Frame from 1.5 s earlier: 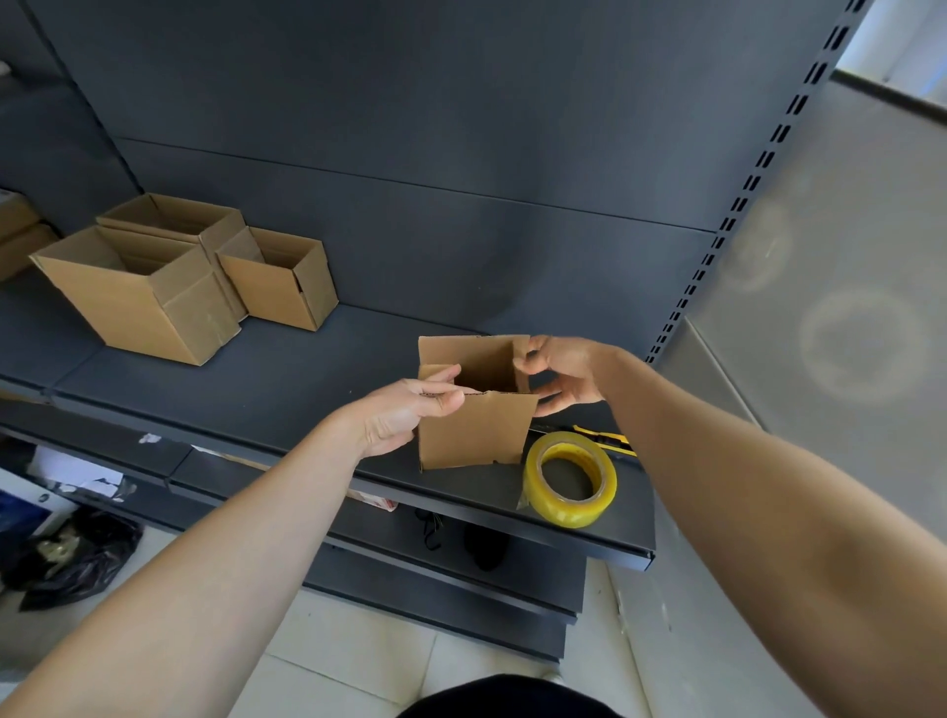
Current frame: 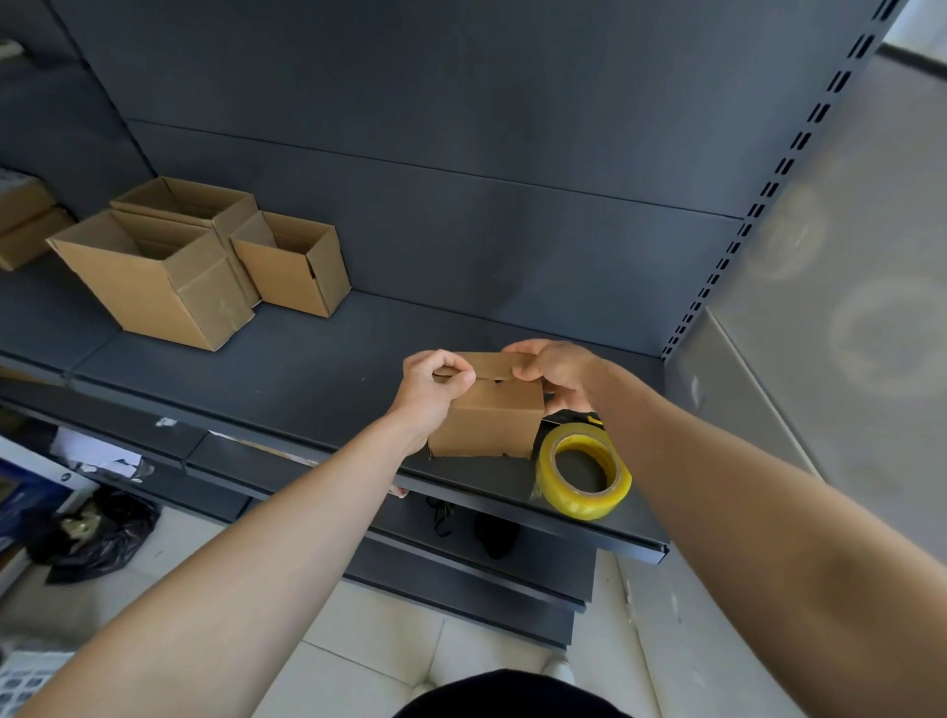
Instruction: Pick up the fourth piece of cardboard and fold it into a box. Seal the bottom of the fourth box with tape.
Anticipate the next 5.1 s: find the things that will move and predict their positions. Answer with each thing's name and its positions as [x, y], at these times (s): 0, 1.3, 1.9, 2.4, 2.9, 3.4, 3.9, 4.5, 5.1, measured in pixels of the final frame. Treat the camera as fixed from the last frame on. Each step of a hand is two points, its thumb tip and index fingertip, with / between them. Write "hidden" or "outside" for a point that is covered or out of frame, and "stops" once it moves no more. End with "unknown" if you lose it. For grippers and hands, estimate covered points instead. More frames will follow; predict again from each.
yellow tape roll: [583, 469] [583, 469] [587, 450] [533, 344] [523, 340] [514, 338] [503, 333] [579, 342] [548, 345]
left hand: [472, 373]/[473, 375] [469, 367]/[457, 351] [467, 368]/[458, 353] [460, 367]/[460, 352] [446, 330]/[457, 334] [464, 310]/[463, 333] [445, 327]/[456, 337] [449, 351]/[453, 345] [420, 366]/[424, 368]
right hand: [515, 375]/[499, 355] [569, 423]/[568, 413] [583, 448]/[587, 440] [538, 306]/[543, 313] [518, 303]/[521, 304] [499, 304]/[507, 307] [470, 291]/[485, 301] [509, 335]/[550, 313] [469, 367]/[497, 330]

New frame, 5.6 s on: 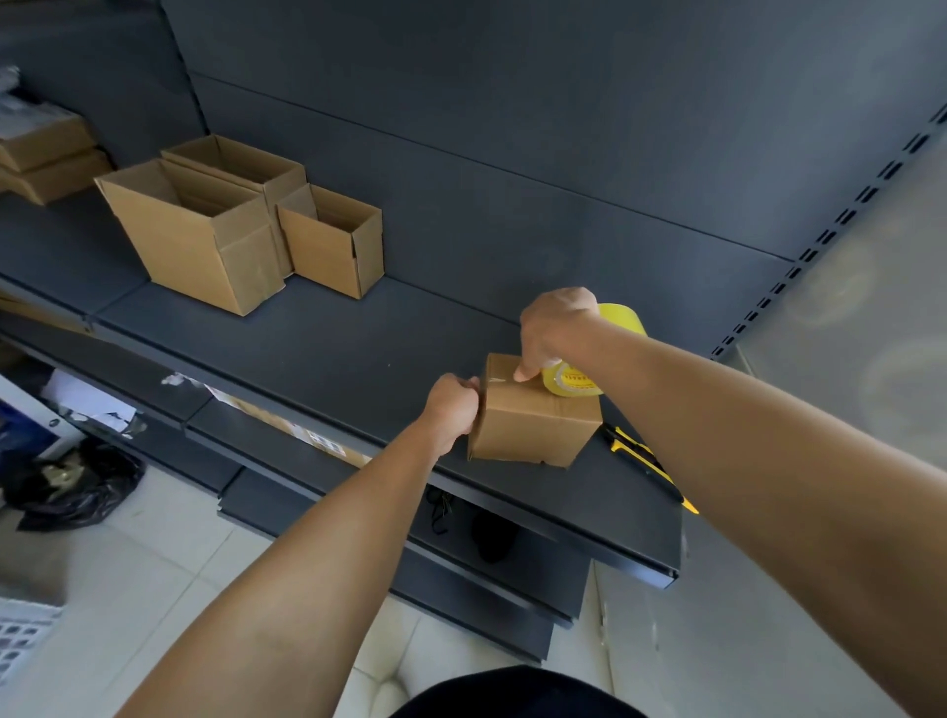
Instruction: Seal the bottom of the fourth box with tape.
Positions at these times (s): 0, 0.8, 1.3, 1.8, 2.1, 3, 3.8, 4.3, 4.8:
small cardboard box: [534, 415] [546, 419] [545, 410] [554, 405] [554, 403] [522, 370] [511, 359] [542, 340] [542, 340]
yellow tape roll: [589, 357] [591, 358] [626, 363] [648, 405] [640, 416] [575, 441] [550, 449] [535, 440] [533, 435]
yellow and black utility knife: [648, 465] [648, 465] [648, 465] [648, 465] [648, 465] [648, 465] hidden hidden [614, 430]
left hand: [470, 385]/[473, 391] [503, 359]/[510, 350] [494, 352]/[504, 342] [496, 353]/[507, 342] [499, 348]/[488, 342] [554, 384]/[516, 331] [533, 384]/[506, 323] [513, 381]/[500, 392] [524, 395]/[506, 399]
right hand: [509, 371]/[540, 344] [523, 360]/[548, 347] [562, 339]/[603, 336] [582, 385]/[620, 365] [577, 385]/[619, 391] [536, 420]/[552, 433] [536, 434]/[527, 436] [528, 419]/[520, 419] [626, 454]/[632, 439]

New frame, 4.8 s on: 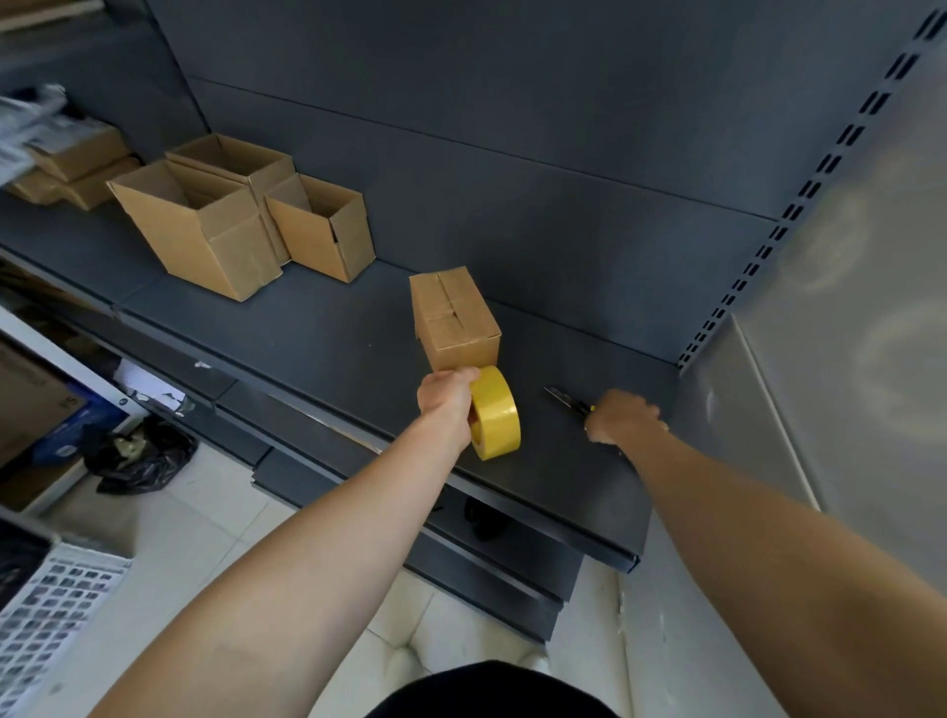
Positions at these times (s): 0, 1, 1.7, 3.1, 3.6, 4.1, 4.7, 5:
yellow tape roll: [493, 413] [473, 412] [463, 427] [573, 397] [575, 373] [572, 359] [562, 372] [589, 358]
yellow and black utility knife: [584, 410] [524, 365] [537, 381] [603, 444] stops
left hand: [481, 372]/[467, 377] [474, 359]/[449, 372] [480, 379]/[462, 387] [569, 358]/[572, 356] [567, 347]/[562, 354] [541, 360]/[558, 346] [570, 364]/[562, 347] [566, 378]/[548, 370]
right hand: [598, 435]/[609, 420] [564, 393]/[543, 363] [582, 429]/[580, 400] [594, 359]/[590, 372] [598, 356]/[593, 361] [590, 350]/[584, 349] [578, 353]/[570, 360] [583, 355]/[583, 359]

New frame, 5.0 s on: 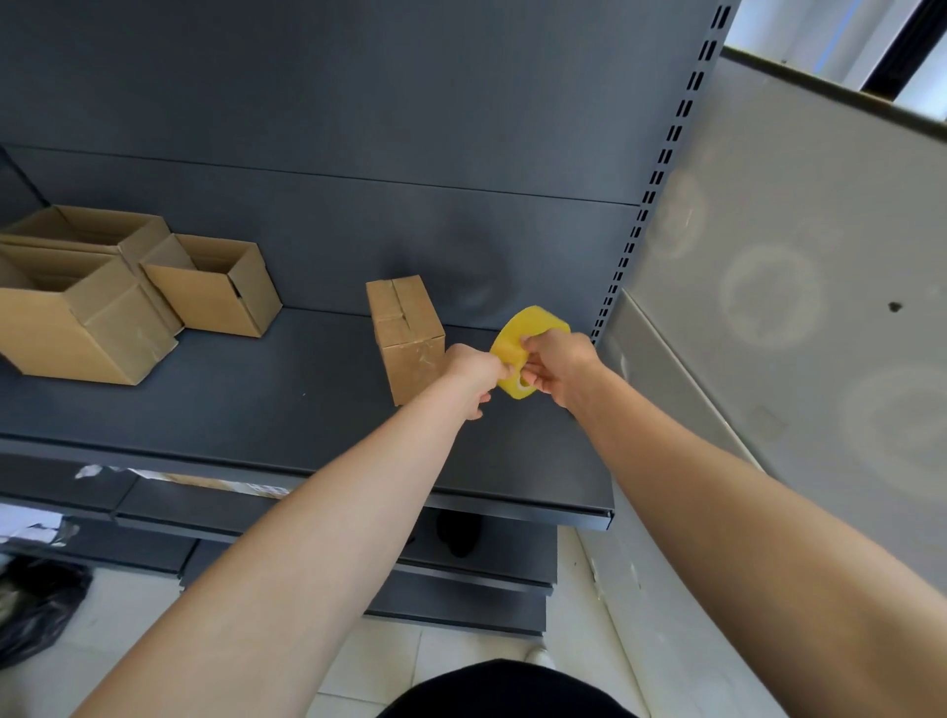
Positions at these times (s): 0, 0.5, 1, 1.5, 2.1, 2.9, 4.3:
yellow tape roll: [527, 349] [522, 347] [536, 354] [556, 368] [556, 379] [510, 417] [505, 410]
left hand: [513, 372]/[492, 370] [496, 380]/[497, 372] [523, 374]/[517, 378] [512, 398]/[514, 395] [518, 394]/[517, 406] [398, 339]/[402, 329] [359, 343]/[356, 352]
right hand: [521, 348]/[522, 351] [514, 344]/[518, 345] [530, 347]/[534, 345] [576, 337]/[573, 342] [568, 341]/[572, 345] [498, 438]/[500, 431] [433, 303]/[450, 315]

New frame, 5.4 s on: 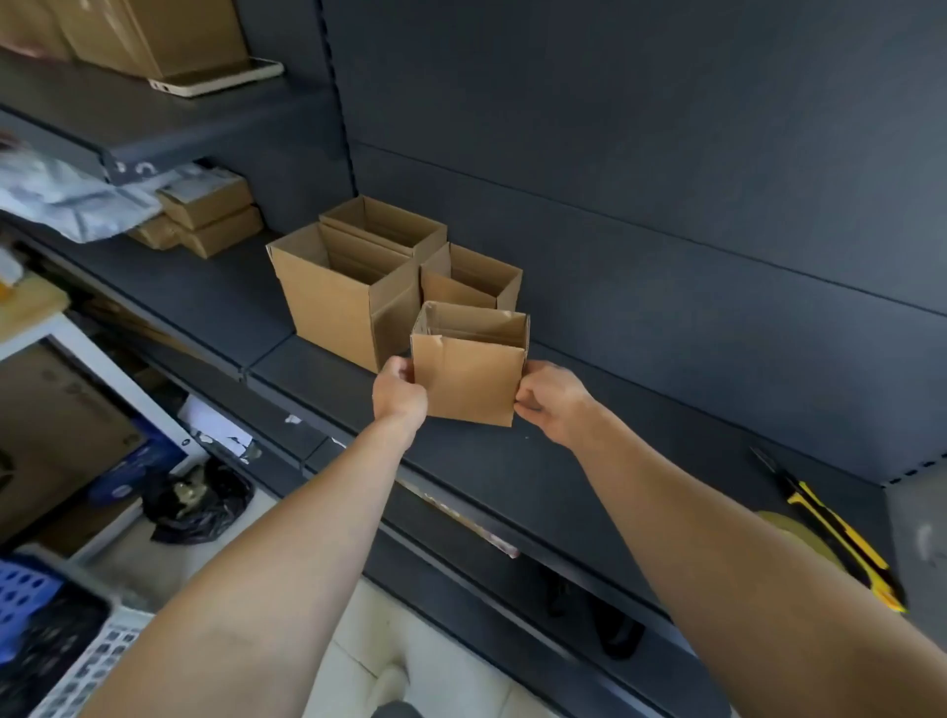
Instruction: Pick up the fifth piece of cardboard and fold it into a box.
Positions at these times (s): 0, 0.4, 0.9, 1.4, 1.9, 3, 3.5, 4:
small cardboard box: [469, 366] [447, 340] [443, 331] stops
left hand: [410, 392]/[421, 372] [415, 349]/[406, 347] [395, 325]/[403, 312] outside unknown
right hand: [523, 405]/[505, 375] [475, 385]/[478, 356] [464, 330]/[460, 321] outside unknown

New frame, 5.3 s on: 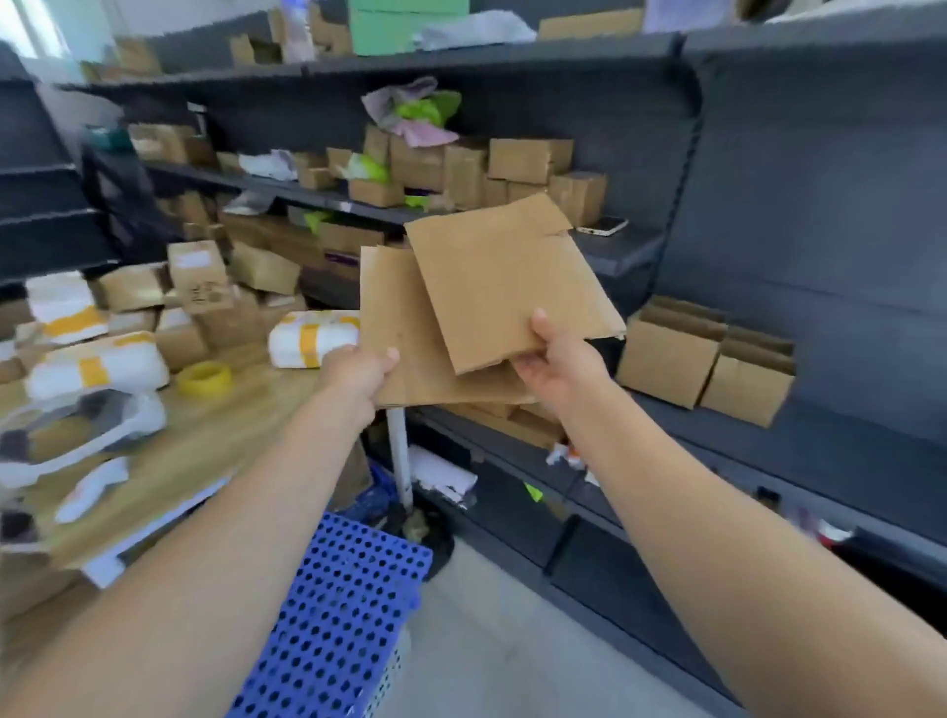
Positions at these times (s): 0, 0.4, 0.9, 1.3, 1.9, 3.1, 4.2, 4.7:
folding cardboard box with flaps: [511, 281] outside outside outside outside outside outside outside
flattened cardboard piece: [414, 333] [810, 403] [930, 446] [873, 444] [828, 453] [881, 469] stops
left hand: [397, 350]/[385, 354] [797, 401]/[753, 396] [898, 431]/[851, 427] [843, 427]/[816, 427] [794, 435]/[767, 430] outside outside outside
right hand: [526, 317]/[534, 319] outside outside outside outside outside outside outside

